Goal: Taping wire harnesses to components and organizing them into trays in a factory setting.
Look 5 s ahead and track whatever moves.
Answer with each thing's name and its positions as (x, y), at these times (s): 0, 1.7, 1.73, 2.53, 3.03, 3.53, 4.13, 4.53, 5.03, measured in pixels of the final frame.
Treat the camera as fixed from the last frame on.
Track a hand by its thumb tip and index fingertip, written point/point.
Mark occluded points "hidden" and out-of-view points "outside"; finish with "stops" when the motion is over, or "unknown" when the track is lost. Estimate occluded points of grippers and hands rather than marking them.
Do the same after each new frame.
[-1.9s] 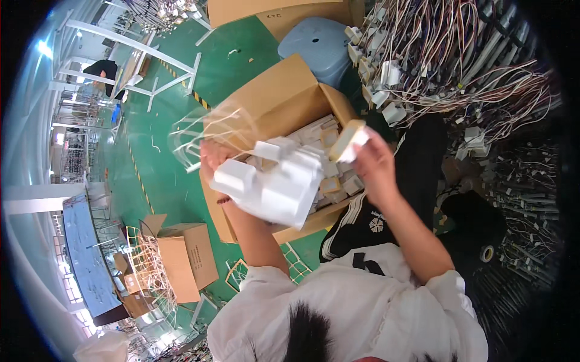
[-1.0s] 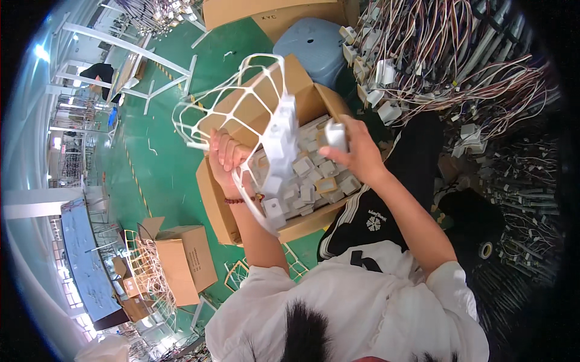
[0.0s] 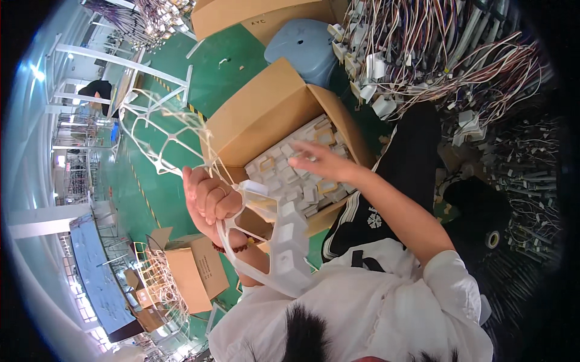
white plastic lattice sheet: (195, 158) (231, 151) (229, 156) (231, 129) (237, 124) (248, 134) (181, 151) (215, 136) (222, 122)
bunch of white plastic housings: (290, 244) (270, 221) (269, 221) (270, 198) (287, 199) (296, 189) (329, 160) hidden hidden
bunch of white plastic housings: hidden hidden hidden hidden hidden hidden (232, 197) (266, 191) (265, 193)
left hand: (185, 170)/(190, 198) (162, 180)/(169, 203) (163, 180)/(169, 202) (183, 136)/(188, 155) (199, 130)/(202, 151) (195, 141)/(197, 158) (156, 147)/(161, 171) (155, 140)/(165, 168) (152, 136)/(167, 166)
right hand: (293, 167)/(295, 144) (355, 109)/(343, 116) (359, 108)/(346, 114) (272, 219)/(263, 180) (296, 225)/(272, 198) (300, 222)/(292, 183) (328, 175)/(327, 152) (279, 218)/(272, 179) (278, 211)/(264, 189)

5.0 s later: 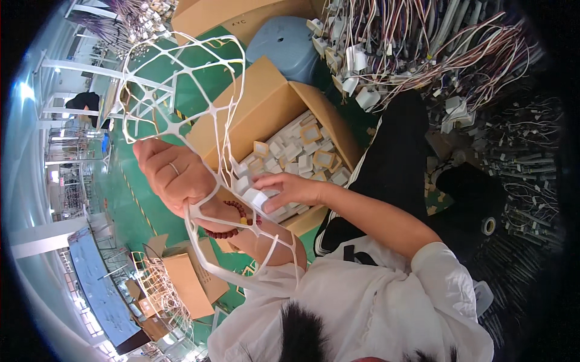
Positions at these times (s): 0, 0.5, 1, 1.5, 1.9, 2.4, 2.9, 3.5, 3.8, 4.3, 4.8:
white plastic lattice sheet: (199, 127) (243, 145) (259, 154) (261, 126) (254, 147) (242, 149) (231, 167) (303, 135) (313, 125) (249, 162) (264, 281)
bunch of white plastic housings: hidden (322, 152) (309, 177) (299, 169) (354, 135) hidden hidden hidden hidden hidden hidden
white plastic housing with yellow rim: hidden (315, 116) (308, 130) (309, 114) (257, 107) (292, 133) (387, 97) (260, 150) stops
left hand: (134, 146)/(149, 175) (158, 154)/(159, 171) (246, 163)/(272, 157) (280, 125)/(290, 125) (234, 126)/(239, 138) (261, 147)/(268, 168) (228, 176)/(238, 175) (307, 153)/(327, 151) (289, 229)/(271, 183) (225, 187)/(227, 185) (211, 291)/(209, 293)
right hand: (266, 211)/(251, 189) (328, 163)/(318, 138) (331, 208)/(310, 176) (312, 197)/(301, 174) (341, 177)/(353, 119) (290, 160)/(285, 123) (385, 97)/(363, 88) (310, 174)/(293, 127) (337, 117)/(321, 111) (291, 186)/(283, 159) (376, 113)/(371, 115)

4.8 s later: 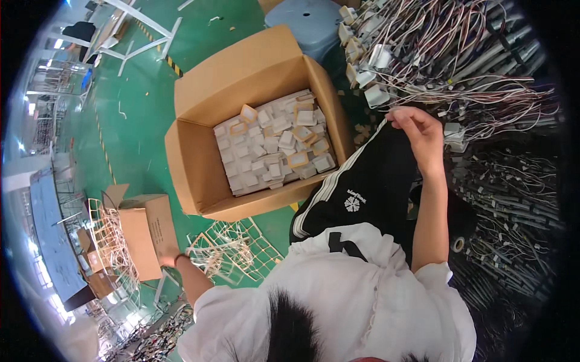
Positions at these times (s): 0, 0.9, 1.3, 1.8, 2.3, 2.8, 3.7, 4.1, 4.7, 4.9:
white plastic housing with yellow rim: hidden (294, 137) (401, 147) (411, 144) (416, 183) (405, 211) (431, 203) (434, 208) (440, 213) (439, 214)
red and white wire lead: hidden hidden hidden hidden (488, 163) (462, 203) (471, 224) (466, 227) (468, 238) (468, 240)
left hand: (168, 250)/(165, 251) (293, 143)/(297, 131) (393, 130)/(403, 124) (421, 144)/(425, 128) (431, 185)/(429, 183) (418, 214)/(417, 209) (427, 209)/(448, 189) (427, 212)/(456, 194) (434, 225)/(463, 203) (425, 242)/(456, 202)
right hand: (399, 113)/(392, 113) (458, 184)/(452, 179) (426, 102)/(426, 104) (466, 105)/(466, 100) (508, 152)/(504, 141) (443, 206)/(442, 201) (454, 217)/(459, 213) (449, 218)/(456, 214) (448, 227)/(457, 220) (448, 230)/(454, 224)

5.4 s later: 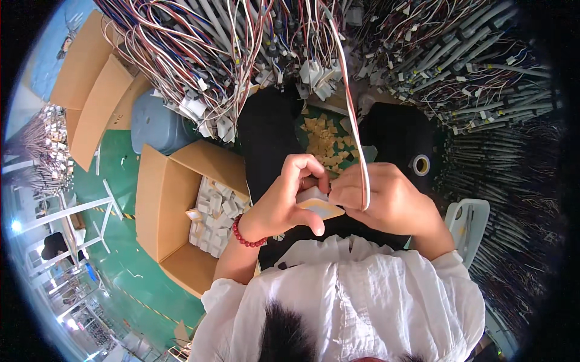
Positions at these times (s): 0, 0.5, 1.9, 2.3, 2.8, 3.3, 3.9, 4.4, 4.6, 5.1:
white plastic housing with yellow rim: (318, 205) (315, 214) (332, 195) (325, 186) (328, 173) (326, 156) (348, 129) (313, 98) (331, 98) (336, 102)
red and white wire lead: (366, 192) (382, 184) (373, 148) (361, 133) (348, 145) (343, 134) (324, 154) (327, 151) (338, 152) (345, 154)
left hand: (324, 234)/(315, 164) (309, 208)/(324, 164) (320, 184)/(324, 156) (323, 150)/(318, 150) (326, 154)/(316, 156) (317, 165)/(314, 161) (313, 177)/(316, 178) (326, 178)/(331, 175) (329, 183)/(332, 173) (327, 185)/(324, 168)
right hand: (349, 204)/(341, 198) (348, 201)/(340, 200) (347, 157)/(341, 159) (336, 167)/(343, 160) (334, 164)/(329, 154) (324, 166)/(340, 129) (354, 123)/(359, 111) (333, 163)/(328, 160) (337, 161)/(333, 158) (341, 167)/(337, 160)

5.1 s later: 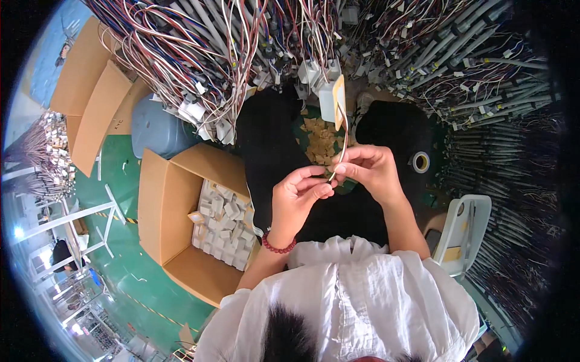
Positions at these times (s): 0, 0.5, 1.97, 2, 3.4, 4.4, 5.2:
white plastic housing with yellow rim: (333, 102) (332, 106) (309, 115) (307, 115) (309, 104) (329, 104) (329, 109)
red and white wire lead: (343, 154) (340, 158) (298, 173) (298, 173) (325, 148) (320, 143) (326, 152)
gray adhesive foam pad: hidden hidden hidden hidden (483, 256) (447, 242) (453, 186)
left hand: (326, 185)/(322, 169) (282, 165)/(339, 147) (279, 205)/(293, 173) (279, 205)/(293, 173) (296, 149)/(299, 150) (318, 148)/(327, 144) (328, 154)/(335, 149)
right hand: (339, 167)/(335, 160) (332, 172)/(330, 167) (312, 169)/(304, 161) (313, 169)/(304, 161) (366, 167)/(370, 155) (452, 242)/(455, 238) (445, 193)/(449, 179)

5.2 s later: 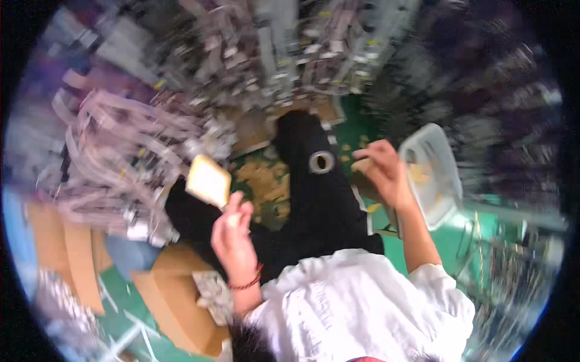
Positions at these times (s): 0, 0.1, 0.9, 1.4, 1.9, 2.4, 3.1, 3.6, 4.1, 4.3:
white plastic housing with yellow rim: (208, 181) (218, 178) (198, 188) (200, 186) (203, 188) (206, 186) (204, 190) (201, 192) (207, 197) (206, 204)
red and white wire lead: (228, 215) (241, 213) (223, 218) (223, 218) (230, 213) (231, 215) (229, 215) (222, 215) (229, 215) (237, 238)
gray adhesive foam pad: (362, 165) (265, 209) (212, 231) (220, 209) (219, 220) (222, 209) (200, 228) (202, 229) (215, 234) (209, 243)
left hand: (229, 217)/(236, 206) (241, 219)/(246, 209) (223, 228)/(230, 217) (227, 226)/(236, 220) (232, 225)/(237, 216) (230, 225)/(239, 220) (231, 228)/(240, 223) (232, 229)/(239, 224) (242, 232)/(247, 230) (206, 229)/(183, 214)
right hand: (369, 168)/(363, 154) (281, 207)/(264, 179) (249, 226)/(243, 221) (252, 207)/(253, 204) (244, 217)/(244, 214) (256, 181)/(254, 183) (227, 203)/(230, 206) (229, 213)/(220, 215) (228, 224)/(227, 222) (228, 229)/(226, 230)

